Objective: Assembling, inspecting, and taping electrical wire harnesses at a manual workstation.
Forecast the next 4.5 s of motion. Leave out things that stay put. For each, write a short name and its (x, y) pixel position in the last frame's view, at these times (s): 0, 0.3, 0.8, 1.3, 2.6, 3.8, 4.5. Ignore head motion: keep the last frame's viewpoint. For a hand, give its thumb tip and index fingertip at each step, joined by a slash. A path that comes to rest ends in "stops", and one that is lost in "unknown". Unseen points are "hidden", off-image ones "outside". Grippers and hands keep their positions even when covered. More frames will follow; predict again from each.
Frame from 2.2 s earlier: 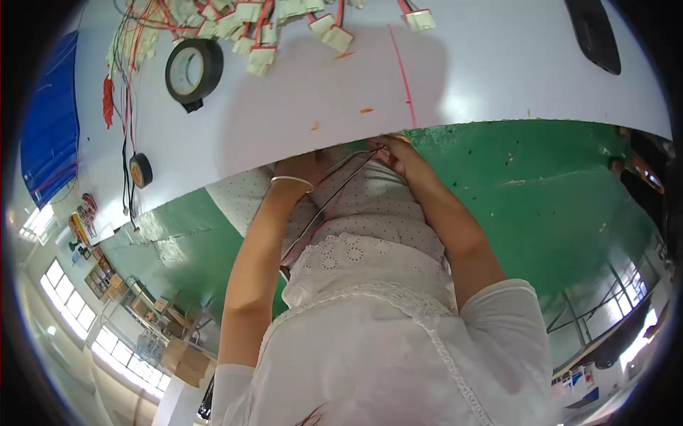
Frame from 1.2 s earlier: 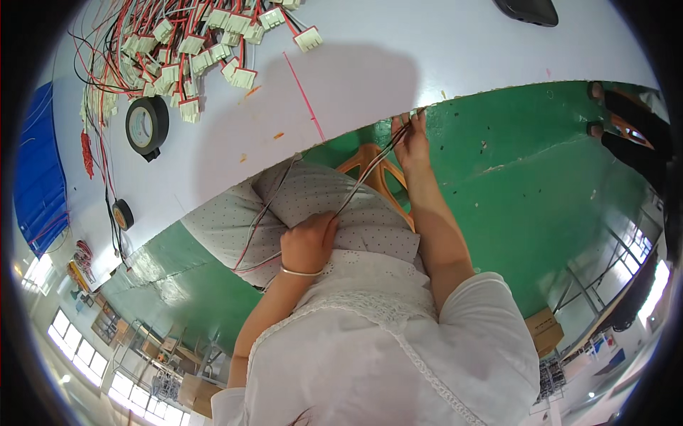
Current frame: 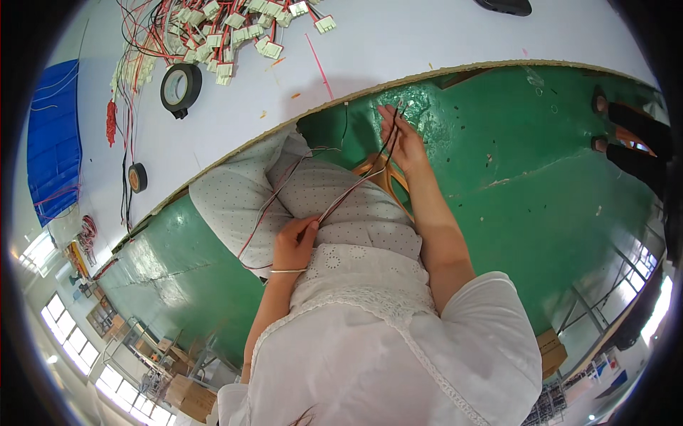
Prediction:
red, black and grey wire harness: (352, 187) (358, 188) (330, 211) (313, 210) (237, 213) (158, 341) (290, 297)
left hand: (314, 226)/(315, 217) (325, 226)/(329, 212) (288, 188)/(284, 182) (267, 224)/(264, 222) (152, 292)/(155, 290) (136, 415)/(124, 410) (216, 285)/(210, 285)
right hand: (397, 115)/(390, 105) (415, 122)/(409, 115) (394, 161)/(395, 164) (354, 120)/(359, 126) (457, 79)/(458, 76) (191, 267)/(209, 258) unknown

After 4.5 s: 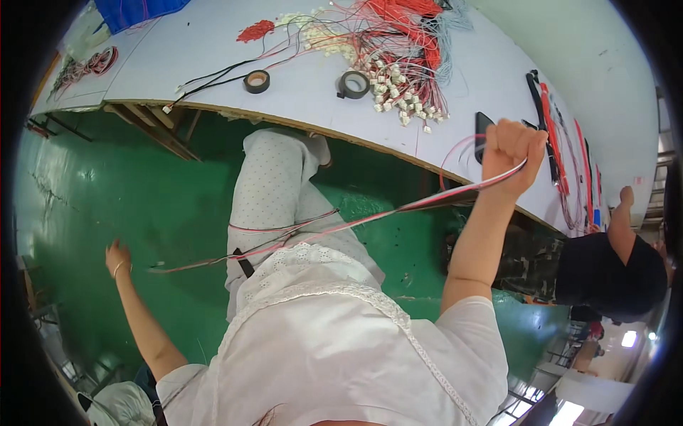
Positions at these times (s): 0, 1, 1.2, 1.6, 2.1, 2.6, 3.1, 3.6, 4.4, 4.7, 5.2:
red, black and grey wire harness: (374, 217) (343, 149) (321, 159) (319, 155) (288, 157) (282, 159) (293, 159) (314, 144) (318, 140) (315, 129) (310, 137)
small white connector housing: hidden hidden hidden hidden hidden hidden hidden hidden (317, 60) (317, 92) (314, 105)
left hand: (123, 245)/(115, 240) (275, 101)/(304, 108) (307, 119)/(333, 130) (318, 139)/(338, 145) (272, 121)/(273, 109) (279, 122)/(281, 111) (232, 75)/(235, 65) (291, 35)/(290, 33) (313, 60)/(310, 55) (314, 100)/(311, 86) (307, 114)/(309, 97)
right hand: (543, 132)/(520, 159) (418, 178)/(420, 191) (382, 149)/(375, 123) (281, 109)/(273, 119) (293, 114)/(288, 120) (290, 118)/(289, 122) (327, 118)/(328, 119) (337, 121)/(338, 123) (335, 113)/(338, 112) (329, 107)/(337, 100) (331, 119)/(336, 104)

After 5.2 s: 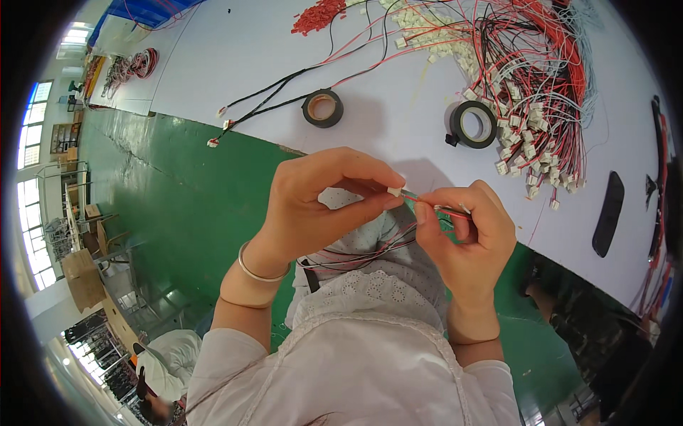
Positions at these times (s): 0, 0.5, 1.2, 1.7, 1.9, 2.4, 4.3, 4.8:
small white connector housing: (396, 191) (396, 200) (381, 183) (376, 177) (375, 177) (377, 184) stops
left hand: (385, 201)/(388, 182) (389, 204)/(394, 189) (372, 183)/(377, 171) (365, 176)/(377, 168) (367, 176)/(376, 167) (368, 182)/(378, 175) (365, 182)/(383, 180) (369, 187)/(385, 182)
right hand: (421, 210)/(430, 197) (411, 208)/(414, 198) (419, 198)/(419, 184) (416, 198)/(422, 191) (416, 206)/(421, 201) (412, 209)/(418, 195) (397, 213)/(400, 204) (402, 209)/(400, 199)

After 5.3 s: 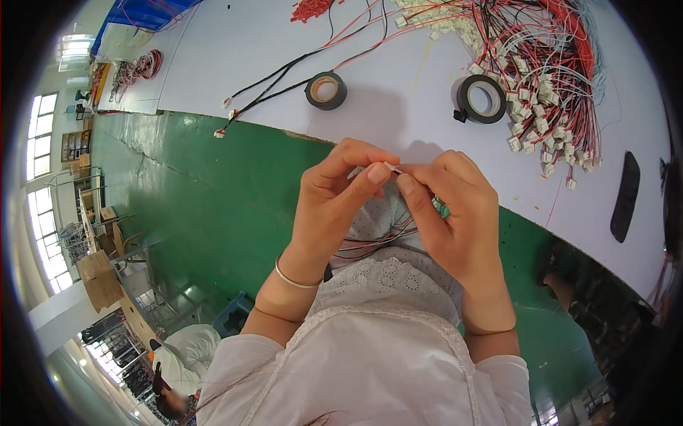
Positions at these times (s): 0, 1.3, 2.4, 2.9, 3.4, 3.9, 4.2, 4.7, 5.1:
red, black and grey wire harness: (379, 244) (277, 209) (327, 214) (344, 232) (327, 183) (337, 176) (338, 174) (337, 170) (343, 179)
small white connector housing: (388, 167) (360, 131) (330, 96) (344, 116) (351, 130) (361, 132) (365, 138) (367, 137) (375, 152)
small red locking clip: hidden hidden (337, 106) (345, 126) (353, 138) (358, 138) (362, 142) hidden hidden
left hand: (380, 170)/(391, 161) (352, 144)/(368, 137) (327, 120)/(326, 100) (348, 143)/(343, 125) (354, 152)/(345, 140) (356, 151)/(349, 141) (358, 155)/(354, 148) (358, 156)/(354, 148) (366, 167)/(359, 155)
right hand: (409, 182)/(409, 172) (319, 19)/(315, 15) (341, 96)/(343, 105) (352, 124)/(361, 129) (348, 129)/(353, 114) (358, 122)/(360, 122) (366, 126)/(364, 125) (369, 127)/(370, 121) (381, 144)/(381, 133)

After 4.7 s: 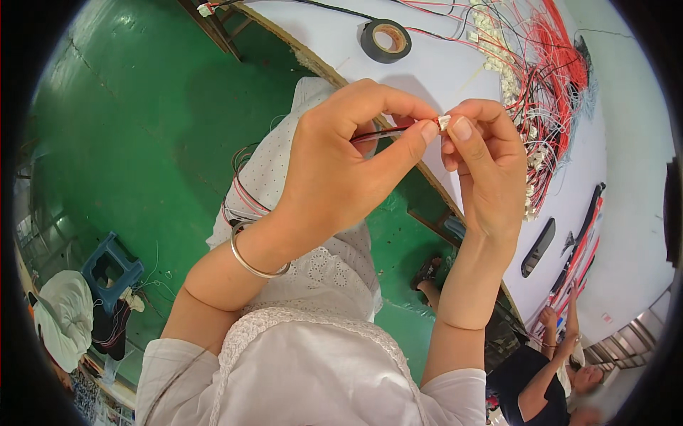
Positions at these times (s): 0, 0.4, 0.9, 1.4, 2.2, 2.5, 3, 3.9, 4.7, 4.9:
red, black and grey wire harness: (379, 133) (385, 148) (396, 177) (395, 175) (388, 177) (391, 181) (269, 233) (319, 219) (350, 287) (350, 303)
black tape roll with brown core: (386, 40) (386, 40) (386, 40) (386, 40) (386, 40) (386, 40) (386, 40) (401, 107) (421, 264) (398, 264)
small white connector housing: (444, 122) (448, 143) (460, 187) (456, 184) (448, 168) (453, 171) (420, 132) (366, 80) (435, 197) (444, 210)
left hand: (421, 134)/(419, 124) (428, 151)/(429, 136) (431, 193)/(438, 178) (431, 191)/(434, 177) (423, 183)/(430, 156) (433, 188)/(441, 162) (428, 190)/(442, 176) (367, 104)/(364, 78) (424, 227)/(416, 224) (428, 239)/(420, 233)
right hand: (458, 118)/(449, 109) (462, 141)/(455, 127) (471, 180)/(462, 164) (466, 185)/(463, 167) (465, 169)/(460, 165) (470, 180)/(463, 175) (454, 186)/(450, 180) (398, 145)/(411, 122) (443, 239)/(398, 231) (430, 231)/(385, 231)

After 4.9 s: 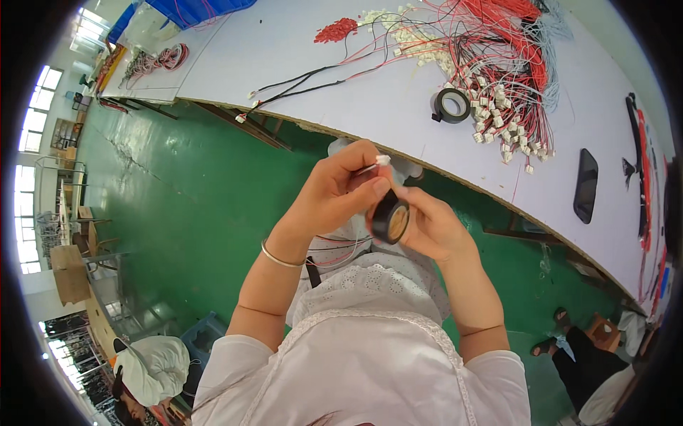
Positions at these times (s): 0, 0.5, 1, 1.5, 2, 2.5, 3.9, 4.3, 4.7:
red, black and grey wire harness: (347, 243) (351, 250) (375, 242) (342, 173) (303, 157) (380, 212) (376, 219) (353, 227) (355, 219)
black tape roll with brown core: (391, 219) (419, 240) (439, 232) (375, 180) (427, 134) hidden (353, 219) (341, 212) (343, 226)
small white connector housing: (383, 160) (400, 204) (387, 152) (349, 26) hidden hidden hidden hidden hidden
left hand: (383, 183)/(377, 182) (384, 208)/(389, 202) (374, 160)/(398, 152) (333, 49)/(349, 29) (216, 208)/(215, 197) (355, 233)/(363, 233) (360, 234)/(359, 228) (339, 233)/(336, 227) (341, 239)/(346, 232)
right hand: (403, 187)/(371, 198) (408, 206)/(382, 221) (436, 217)/(429, 219) (375, 146)/(357, 157) (420, 141)/(410, 134) (442, 206)/(439, 199) (394, 225)/(394, 213) (359, 230)/(367, 224) (356, 213)/(356, 227)

